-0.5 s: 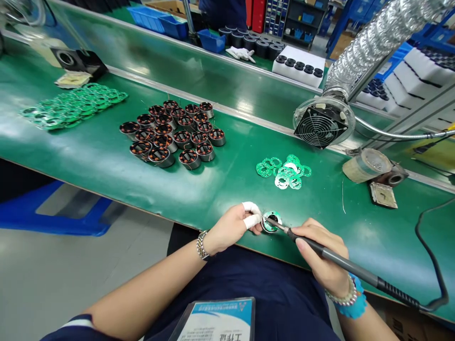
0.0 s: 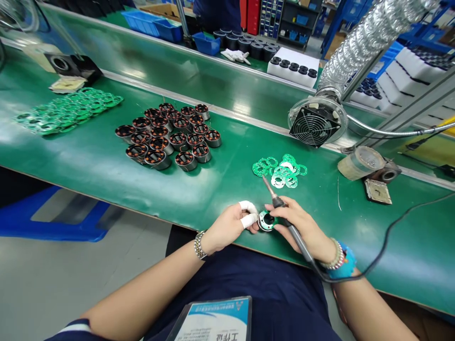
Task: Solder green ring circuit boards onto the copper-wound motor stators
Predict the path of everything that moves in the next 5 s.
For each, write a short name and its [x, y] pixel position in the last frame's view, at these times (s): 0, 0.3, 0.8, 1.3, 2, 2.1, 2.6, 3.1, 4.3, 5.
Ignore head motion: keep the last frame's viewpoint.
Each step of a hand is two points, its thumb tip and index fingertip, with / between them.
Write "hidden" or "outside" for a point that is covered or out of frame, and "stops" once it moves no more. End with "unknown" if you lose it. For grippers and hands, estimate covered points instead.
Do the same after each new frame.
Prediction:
soldering iron: [291, 228] [292, 230] [290, 238] [301, 242] [326, 266] [324, 265] [319, 272] [325, 272] [384, 225] [345, 206]
motor stator with green ring board: [267, 221] [268, 221] [271, 223] [270, 224] [270, 223] [270, 223] [270, 223] [270, 223] [270, 223] [274, 227]
piece of solder wire: [338, 195] [338, 195] [338, 195] [338, 195] [338, 195] [338, 195] [338, 195] [338, 195] [338, 195] [328, 191]
left hand: [260, 216]/[258, 219] [258, 236]/[262, 234] [264, 226]/[263, 225] [265, 228]/[261, 228] [264, 227]/[261, 228] [264, 227]/[261, 228] [263, 227]/[260, 228] [263, 227]/[260, 228] [264, 226]/[260, 229] [260, 219]/[256, 212]
right hand: [280, 226]/[271, 217] [275, 227]/[268, 212] [274, 231]/[270, 216] [283, 233]/[279, 221] [299, 253]/[289, 245] [298, 254]/[288, 246] [297, 260]/[285, 253] [302, 259]/[290, 252] [359, 205]/[359, 195] [349, 213]/[342, 201]

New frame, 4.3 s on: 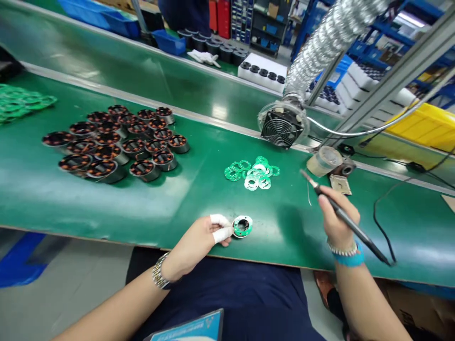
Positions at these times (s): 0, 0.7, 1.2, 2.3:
soldering iron: [341, 214] [314, 201] [312, 199] [274, 243]
piece of solder wire: [309, 193] [301, 188] [297, 190] [197, 206]
left hand: [237, 230]/[233, 234] [230, 223]/[227, 216] [245, 239]/[251, 235] [222, 228]/[228, 225]
right hand: [322, 199]/[321, 189] [318, 207]/[312, 196] [312, 206]/[308, 193] [258, 237]/[252, 237]

